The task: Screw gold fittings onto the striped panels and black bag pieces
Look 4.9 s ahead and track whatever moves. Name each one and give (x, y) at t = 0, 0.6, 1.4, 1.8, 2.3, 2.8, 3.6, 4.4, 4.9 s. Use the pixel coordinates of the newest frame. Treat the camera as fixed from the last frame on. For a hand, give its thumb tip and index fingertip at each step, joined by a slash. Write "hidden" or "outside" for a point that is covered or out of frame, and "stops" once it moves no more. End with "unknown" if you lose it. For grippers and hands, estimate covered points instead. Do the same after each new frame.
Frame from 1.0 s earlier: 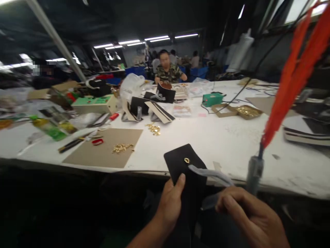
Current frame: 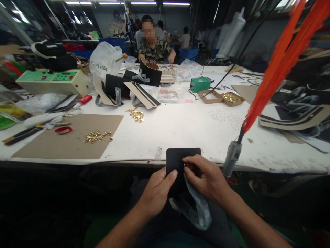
black bag panel with striped beige back and fitted gold rings: (183, 174) (183, 175) (181, 176) (184, 175) (182, 177) (176, 164) (164, 157) (280, 219) hidden
left hand: (179, 170)/(186, 170) (180, 170)/(187, 170) (179, 173)/(185, 169) (174, 165)/(180, 162) (180, 178)/(181, 173) (182, 177)/(182, 171) (176, 176)/(178, 177) unknown
right hand: (188, 168)/(183, 163) (192, 173)/(188, 170) (190, 166)/(190, 162) (202, 162)/(196, 163) (211, 152)/(216, 145) (188, 184)/(193, 187) (188, 175)/(178, 185) (325, 192)/(314, 198) (267, 149)/(265, 156)

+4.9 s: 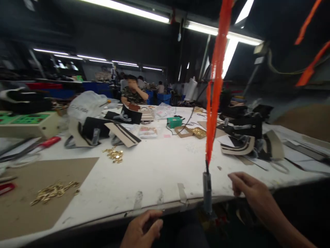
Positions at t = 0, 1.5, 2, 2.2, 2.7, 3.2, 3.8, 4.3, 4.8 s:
black bag panel with striped beige back and wrapped handle: (123, 134) (133, 229) outside outside outside (150, 242) (151, 234) (156, 243) outside
small gold ring fitting: hidden (62, 204) (62, 204) (66, 205) (73, 237) (136, 236) (150, 226) (154, 240) outside
left hand: (161, 220)/(162, 215) (84, 240)/(101, 227) outside outside outside/(92, 247) outside/(140, 237) outside/(150, 233) outside/(148, 235) outside/(126, 236)
right hand: (225, 177)/(228, 183) (140, 216)/(140, 205) (71, 202)/(69, 201) (77, 201)/(75, 203) (89, 228)/(92, 226) (144, 234)/(141, 234) (155, 228)/(153, 229) outside/(149, 226) outside

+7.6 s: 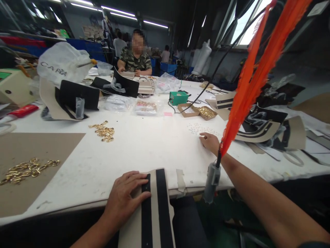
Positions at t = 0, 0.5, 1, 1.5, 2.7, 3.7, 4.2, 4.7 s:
black bag panel with striped beige back and wrapped handle: (148, 210) (147, 207) (149, 208) (150, 238) (147, 244) (152, 237) (149, 244) (148, 247)
gray electric screwdriver on orange cord: (212, 183) (212, 183) (212, 183) (212, 183) (212, 183) (212, 183) (208, 184) (169, 175)
small silver screw with washer: hidden (198, 141) (199, 145) hidden (147, 184) (149, 185) (148, 192) (148, 191)
left hand: (148, 192)/(148, 182) (148, 192)/(147, 182) (148, 192)/(147, 182) (149, 194)/(149, 184) (149, 193)/(149, 183) (153, 192)/(151, 183) (152, 198)/(149, 186) (152, 199)/(149, 187)
right hand: (201, 137)/(199, 136) (199, 142)/(199, 143) (197, 145)/(199, 148) (223, 145)/(221, 146) (149, 189)/(146, 190) (224, 193)/(236, 184) (203, 182)/(200, 179) (146, 174)/(155, 177)

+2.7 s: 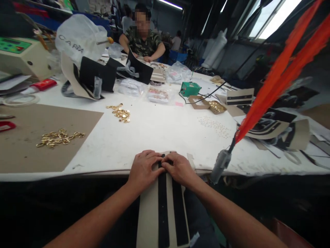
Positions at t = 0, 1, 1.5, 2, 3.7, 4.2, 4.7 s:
black bag panel with striped beige back and wrapped handle: (164, 203) (168, 199) (165, 204) (165, 206) hidden hidden (168, 185)
gray electric screwdriver on orange cord: (220, 167) (220, 167) (218, 165) (195, 147) hidden hidden (179, 159)
right hand: (164, 164)/(162, 165) (232, 172)/(243, 166) (214, 162)/(210, 160) (174, 145)/(180, 149) unknown

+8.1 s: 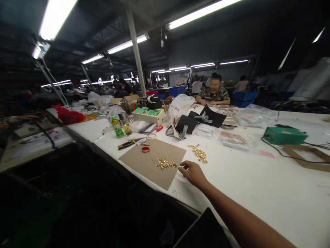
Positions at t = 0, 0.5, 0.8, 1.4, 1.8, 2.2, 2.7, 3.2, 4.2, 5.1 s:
small gold ring fitting: (175, 165) (173, 166) (181, 165) outside outside outside outside outside outside hidden
right hand: (180, 168)/(180, 168) (177, 167)/(175, 167) (182, 163)/(181, 165) outside outside outside outside outside unknown

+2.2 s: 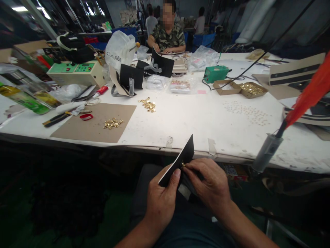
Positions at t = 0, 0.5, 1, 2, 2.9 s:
black bag panel with striped beige back and wrapped handle: (178, 164) (177, 162) (188, 172) (193, 203) (179, 172)
small gold ring fitting: (183, 165) (182, 162) (189, 166) (192, 194) hidden
left hand: (180, 170)/(183, 171) (186, 176)/(185, 168) (207, 209)/(190, 173) (182, 194)/(172, 199) (177, 143)/(175, 139)
right hand: (187, 169)/(186, 169) (185, 186)/(181, 161) (196, 187)/(189, 167) (201, 207)/(192, 193) (182, 143)/(184, 144)

